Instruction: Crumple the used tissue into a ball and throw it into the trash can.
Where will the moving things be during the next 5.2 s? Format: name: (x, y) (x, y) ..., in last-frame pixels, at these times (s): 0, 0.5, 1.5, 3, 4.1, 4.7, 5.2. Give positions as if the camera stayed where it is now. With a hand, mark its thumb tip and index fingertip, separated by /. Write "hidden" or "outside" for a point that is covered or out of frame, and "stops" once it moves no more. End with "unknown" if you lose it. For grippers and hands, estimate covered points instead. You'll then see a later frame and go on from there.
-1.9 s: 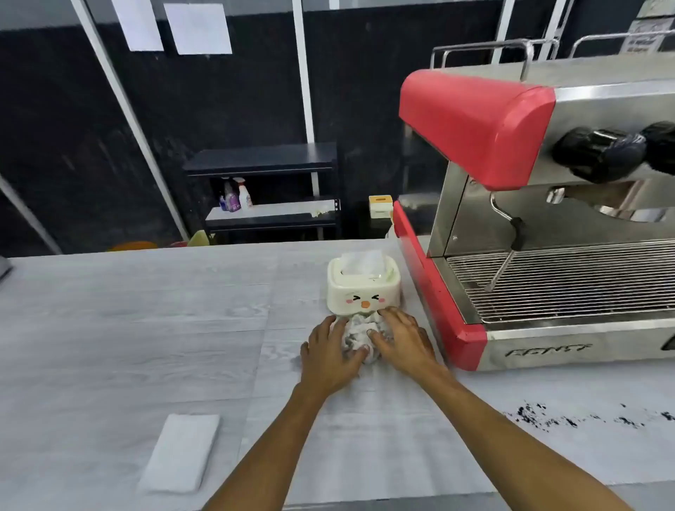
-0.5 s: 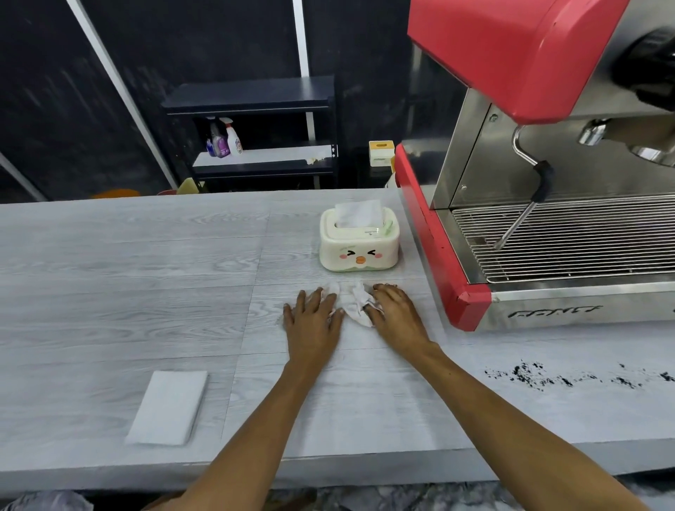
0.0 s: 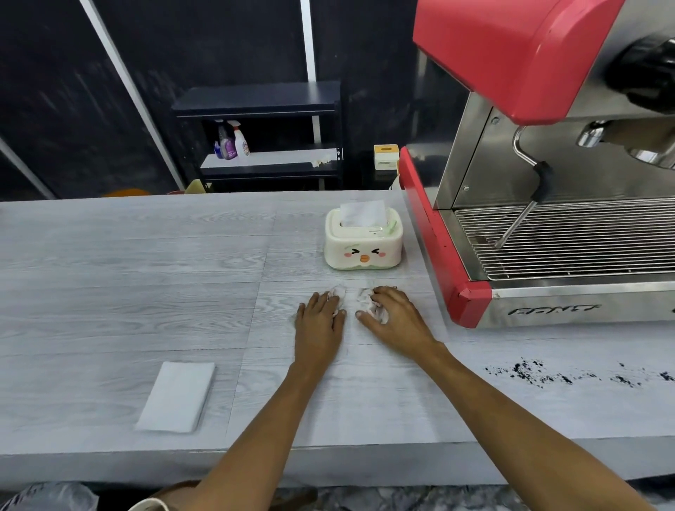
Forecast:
crumpled used white tissue: (354, 302) (360, 308) (472, 353) outside outside outside outside
left hand: (340, 312)/(337, 300) (343, 325)/(338, 308) (479, 387)/(474, 361) outside outside outside outside
right hand: (363, 312)/(370, 299) (374, 324)/(377, 304) (515, 395)/(521, 372) outside outside outside outside

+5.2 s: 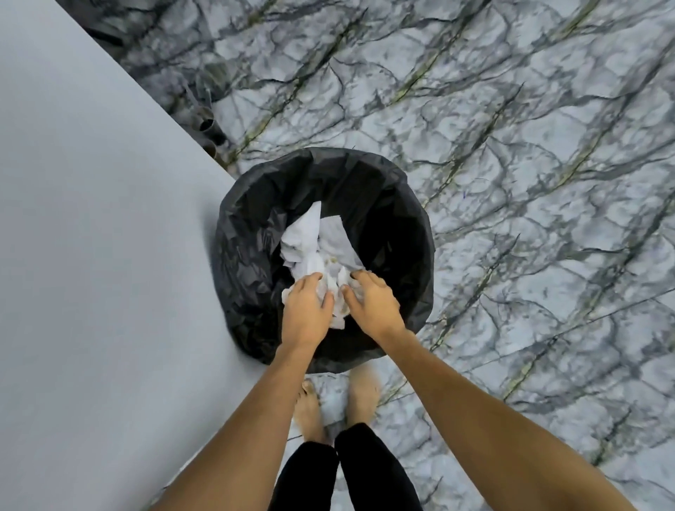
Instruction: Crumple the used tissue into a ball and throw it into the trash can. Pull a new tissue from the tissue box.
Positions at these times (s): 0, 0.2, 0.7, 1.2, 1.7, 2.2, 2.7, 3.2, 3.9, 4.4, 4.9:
left hand: (330, 291)/(321, 276) (325, 296)/(315, 280) (327, 339)/(307, 306) (250, 481)/(182, 333) unknown
right hand: (345, 288)/(353, 276) (350, 293)/(357, 281) (350, 338)/(370, 299) (349, 495)/(415, 314) unknown

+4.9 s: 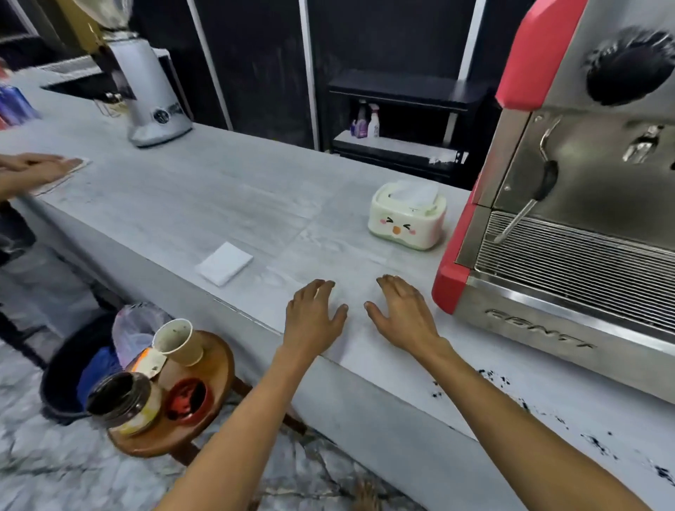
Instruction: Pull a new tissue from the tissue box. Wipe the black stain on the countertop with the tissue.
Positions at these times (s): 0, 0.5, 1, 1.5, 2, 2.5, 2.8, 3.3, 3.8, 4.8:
flat fresh white tissue: (413, 194) (413, 194) (413, 194) (412, 193) (403, 175) (367, 268) (385, 329) (394, 343) (417, 351) (461, 373)
left hand: (344, 308)/(330, 284) (352, 260)/(346, 240) (380, 207)/(379, 193) (385, 212)/(386, 198) (381, 216)/(381, 195) (344, 279)/(347, 257) (354, 300)/(363, 285) (377, 327)/(383, 308) (381, 330)/(386, 309) (393, 338)/(398, 317)
right hand: (369, 303)/(381, 278) (369, 258)/(385, 238) (406, 201)/(426, 194) (420, 193)/(436, 193) (417, 177)/(418, 179) (383, 265)/(387, 265) (400, 330)/(403, 325) (410, 347)/(426, 335) (397, 357)/(411, 343) (449, 384)/(463, 372)

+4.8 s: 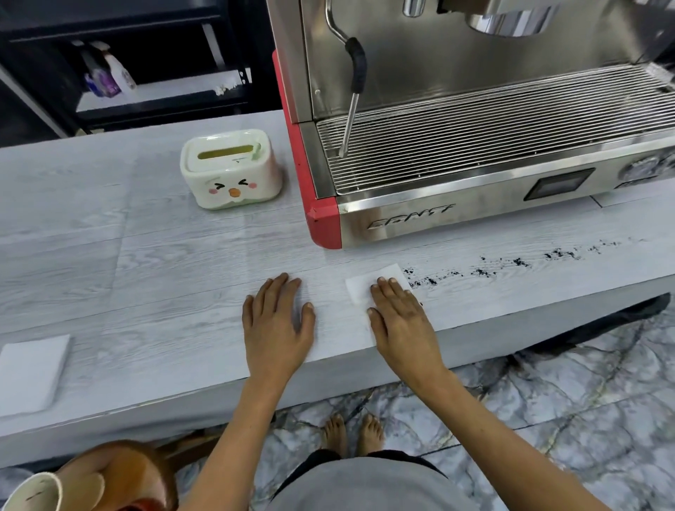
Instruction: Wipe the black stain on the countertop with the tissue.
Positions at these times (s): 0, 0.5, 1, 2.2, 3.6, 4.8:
flat fresh white tissue: (378, 292) (345, 307) (364, 294) (374, 305) (373, 297) (415, 279)
left hand: (305, 307)/(296, 282) (305, 308)/(295, 283) (316, 306)/(306, 282) (331, 298)/(327, 273) (336, 298)/(329, 276) (338, 300)/(330, 277)
right hand: (375, 310)/(377, 289) (346, 313)/(347, 296) (363, 304)/(363, 284) (371, 319)/(370, 297) (373, 315)/(369, 290) (418, 289)/(414, 273)

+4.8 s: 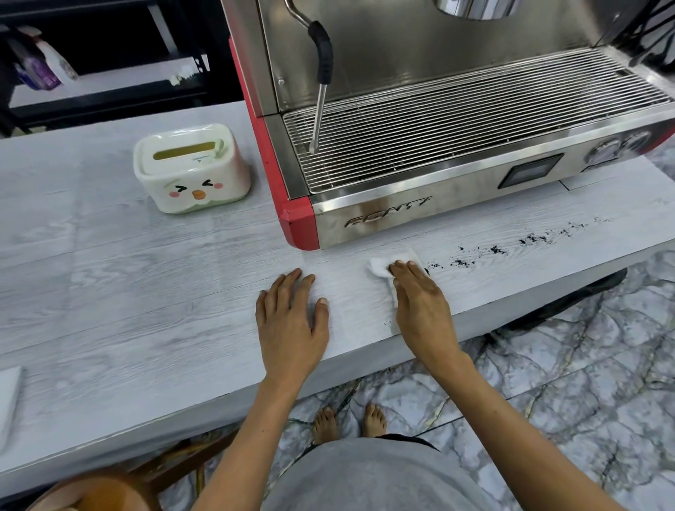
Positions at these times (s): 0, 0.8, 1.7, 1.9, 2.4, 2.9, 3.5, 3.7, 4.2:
flat fresh white tissue: (397, 275) (378, 272) (373, 298) (374, 299) (409, 281) (378, 292) (378, 278) (397, 272) (429, 267)
left hand: (319, 303)/(309, 279) (319, 302)/(310, 279) (332, 291)/(327, 271) (335, 292)/(327, 271) (336, 292)/(327, 272) (336, 291)/(328, 272) (338, 293)/(328, 271) (340, 294)/(328, 271) (360, 291)/(347, 269)
right hand: (400, 285)/(395, 269) (376, 286)/(377, 267) (368, 320)/(363, 297) (377, 320)/(372, 298) (417, 298)/(409, 282) (386, 306)/(380, 288) (378, 295)/(377, 272) (392, 287)/(394, 264) (429, 283)/(426, 260)

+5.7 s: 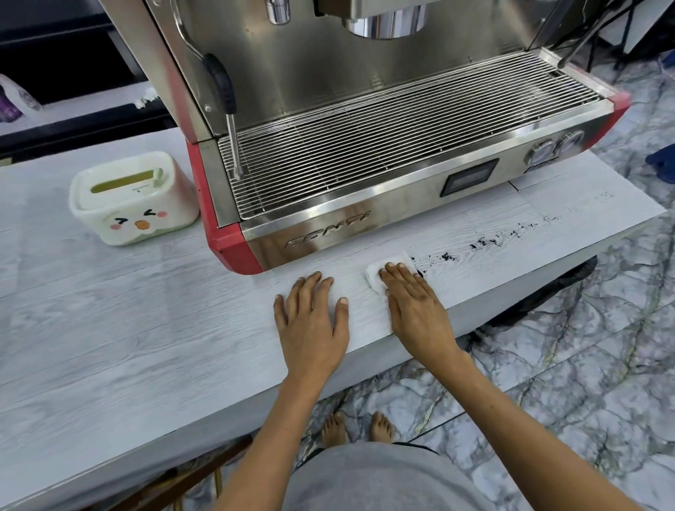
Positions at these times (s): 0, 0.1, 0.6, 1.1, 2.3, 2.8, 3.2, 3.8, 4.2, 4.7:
flat fresh white tissue: (392, 276) (393, 276) (400, 272) (387, 290) (405, 279) (408, 261) (429, 260) (441, 261) (421, 276) (438, 266)
left hand: (340, 300)/(329, 281) (347, 298)/(336, 279) (348, 298)/(339, 279) (345, 298)/(338, 278) (361, 286)/(353, 269) (362, 286)/(354, 269) (363, 289)/(354, 270) (365, 289)/(356, 271) (367, 287)/(356, 271) (386, 284)/(373, 266)
right hand: (393, 293)/(386, 272) (395, 292)/(388, 272) (406, 283)/(396, 269) (391, 305)/(386, 284) (401, 297)/(393, 275) (401, 275)/(397, 259) (424, 274)/(419, 255) (444, 274)/(433, 256) (418, 294)/(413, 275) (433, 283)/(428, 261)

